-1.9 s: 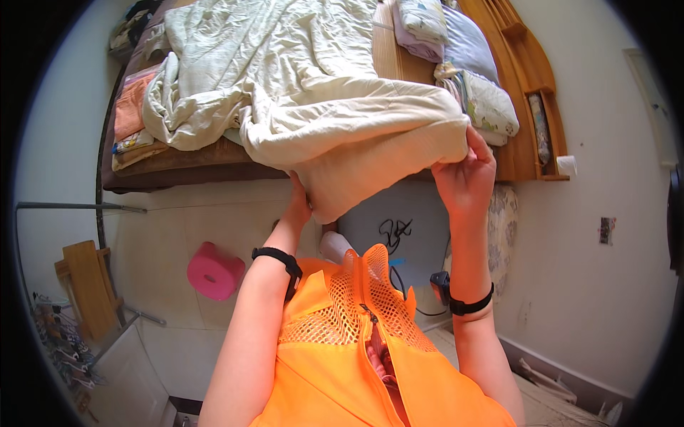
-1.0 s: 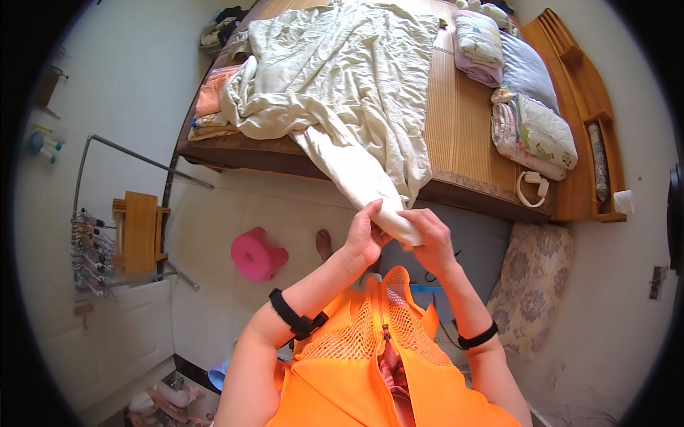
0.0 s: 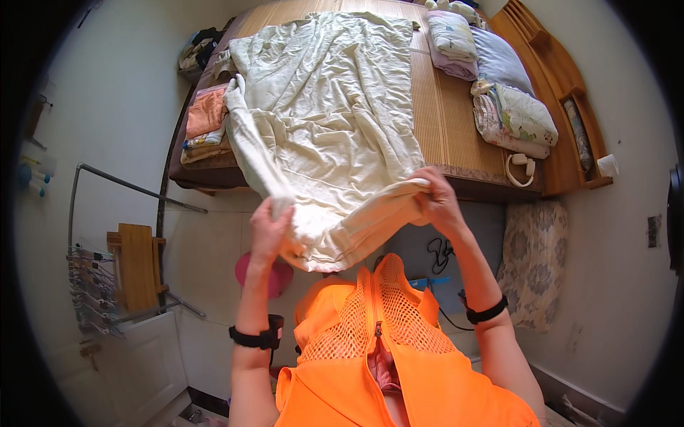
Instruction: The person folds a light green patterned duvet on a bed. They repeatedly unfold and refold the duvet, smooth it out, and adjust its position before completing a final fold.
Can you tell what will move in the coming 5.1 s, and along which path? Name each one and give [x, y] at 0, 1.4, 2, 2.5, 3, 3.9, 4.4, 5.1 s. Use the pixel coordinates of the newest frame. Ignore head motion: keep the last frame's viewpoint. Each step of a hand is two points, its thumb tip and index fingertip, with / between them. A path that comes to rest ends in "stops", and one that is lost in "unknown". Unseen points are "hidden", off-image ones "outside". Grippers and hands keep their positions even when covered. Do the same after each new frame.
light green patterned duvet with cream backing: [326, 133] [312, 120] [310, 127] [332, 139] [324, 144] [332, 156] [344, 161] [355, 158]
left hand: [291, 206]/[287, 200] [373, 233]/[359, 213] [259, 142]/[260, 136] [374, 265]/[388, 241] [308, 219]/[332, 232] [321, 240]/[310, 206] [319, 285]/[326, 250] [354, 302]/[357, 270]
right hand: [413, 193]/[405, 182] [352, 217]/[353, 203] [409, 240]/[401, 221] [372, 217]/[372, 213] [373, 250]/[373, 226] [391, 240]/[388, 237] [362, 276]/[353, 270] [358, 297]/[359, 290]

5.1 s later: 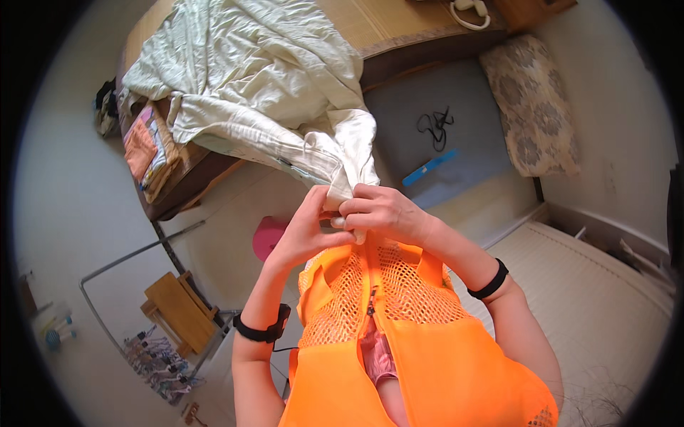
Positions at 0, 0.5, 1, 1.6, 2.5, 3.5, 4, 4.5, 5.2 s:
light green patterned duvet with cream backing: [262, 91] [236, 106] [214, 115] [208, 123] [245, 97] [278, 47] [194, 7] outside outside
left hand: [352, 239]/[339, 201] [334, 204]/[329, 175] [338, 226]/[335, 208] [360, 240]/[354, 229] [233, 127]/[234, 111] [345, 115]/[350, 104] [288, 64]/[279, 50] [296, 49]/[309, 33] outside
right hand: [355, 231]/[350, 224] [351, 201]/[366, 199] [358, 192]/[351, 185] [359, 180]/[354, 179] [369, 276]/[364, 247] [475, 267]/[474, 243] [294, 75]/[313, 25] outside unknown

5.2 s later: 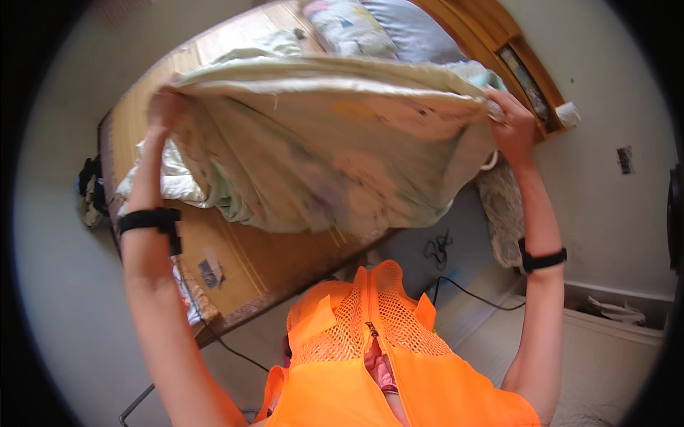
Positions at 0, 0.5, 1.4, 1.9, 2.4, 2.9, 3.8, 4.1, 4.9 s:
light green patterned duvet with cream backing: [321, 144] [184, 118] [210, 171] [213, 175] [220, 157] [220, 149] [206, 155] [211, 175] [244, 142]
left hand: [177, 87]/[178, 82] [121, 273]/[104, 262] [277, 179]/[256, 172] [251, 223]/[251, 214] [299, 177]/[292, 164] [245, 204]/[242, 194] [274, 199]/[255, 173] [266, 233]/[258, 218] [265, 129]/[264, 125]
right hand: [491, 101]/[486, 85] [299, 105]/[293, 90] [331, 130]/[319, 129] [339, 127]/[327, 122] [306, 183]/[298, 170] [289, 137]/[270, 157] [301, 221]/[277, 220] [322, 246]/[306, 248] [388, 206]/[373, 188]

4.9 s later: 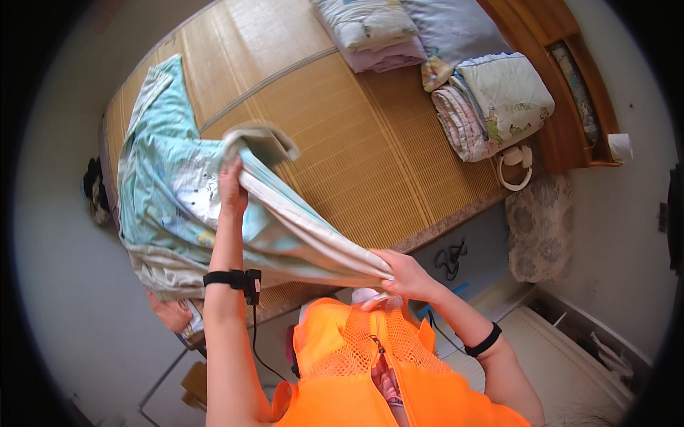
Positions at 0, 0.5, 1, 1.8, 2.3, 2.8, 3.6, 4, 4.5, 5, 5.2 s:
light green patterned duvet with cream backing: [208, 197] [253, 136] [262, 154] [269, 177] [264, 176] [260, 165] [261, 198] [222, 201] [187, 237] [175, 245] [160, 256]
left hand: [241, 160]/[242, 153] [336, 120]/[324, 103] [310, 241]/[309, 214] [270, 233]/[272, 227] [289, 250]/[280, 235] [264, 241]/[266, 236] [267, 276]/[261, 271] [236, 273]/[242, 271] [151, 295]/[152, 283] [188, 299]/[182, 292] [188, 304]/[181, 293]
right hand: [379, 280]/[363, 256] [410, 152]/[414, 146] [400, 173]/[409, 163] [421, 154]/[425, 151] [410, 186]/[404, 166] [395, 179]/[380, 174] [327, 242]/[316, 237] [248, 279]/[238, 267] [266, 294]/[261, 294] [199, 299]/[193, 285] [174, 296]/[174, 284]

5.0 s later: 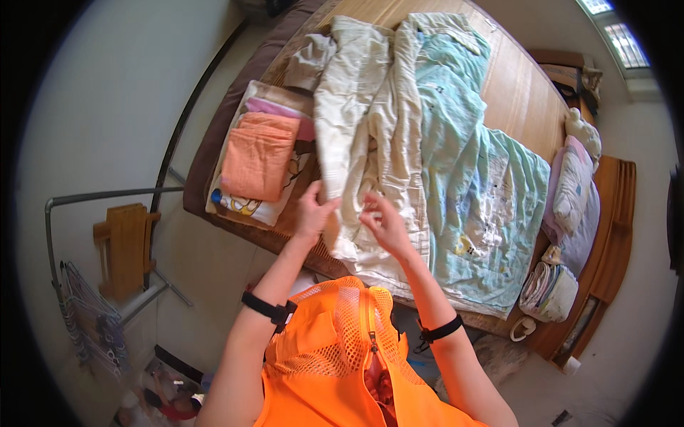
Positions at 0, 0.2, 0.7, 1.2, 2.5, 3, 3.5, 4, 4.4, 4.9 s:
light green patterned duvet with cream backing: [422, 165] [411, 154] [402, 134] [392, 114] [379, 129] [416, 185] [418, 176] [411, 179] [383, 180] [374, 197]
left hand: [339, 201]/[332, 183] [349, 211]/[351, 191] [335, 104]/[354, 110] [232, 80]/[226, 63] [317, 164]/[303, 134] [352, 235]/[370, 211] [316, 145]/[353, 161] [327, 153]/[343, 129] [297, 170]/[313, 161] [262, 110]/[275, 104]
right hand: [361, 219]/[365, 199] [338, 183]/[345, 171] [341, 211]/[339, 198] [311, 214]/[303, 207] [313, 218]/[305, 201] [359, 184]/[363, 167] [347, 265]/[345, 221] [337, 228]/[356, 195] [330, 174]/[332, 161] [393, 189]/[395, 168]

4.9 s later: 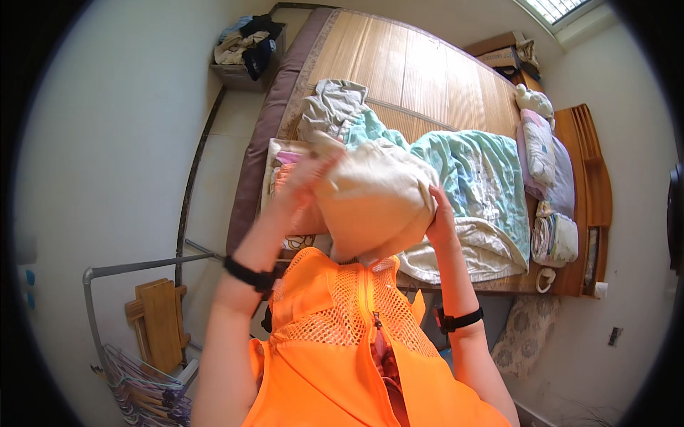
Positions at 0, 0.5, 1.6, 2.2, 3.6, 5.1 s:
light green patterned duvet with cream backing: [422, 192] [404, 201] [409, 229] [350, 208] [418, 204] [378, 164]
left hand: [337, 152]/[335, 148] [296, 204]/[297, 204] [284, 251]/[291, 249] [260, 254]/[268, 241] [359, 194]/[357, 200] [280, 185]/[284, 174]
right hand: [431, 185]/[423, 174] [351, 248]/[344, 210] [353, 288]/[353, 282] [294, 260]/[301, 246] [410, 333]/[428, 318] [288, 155]/[293, 154]

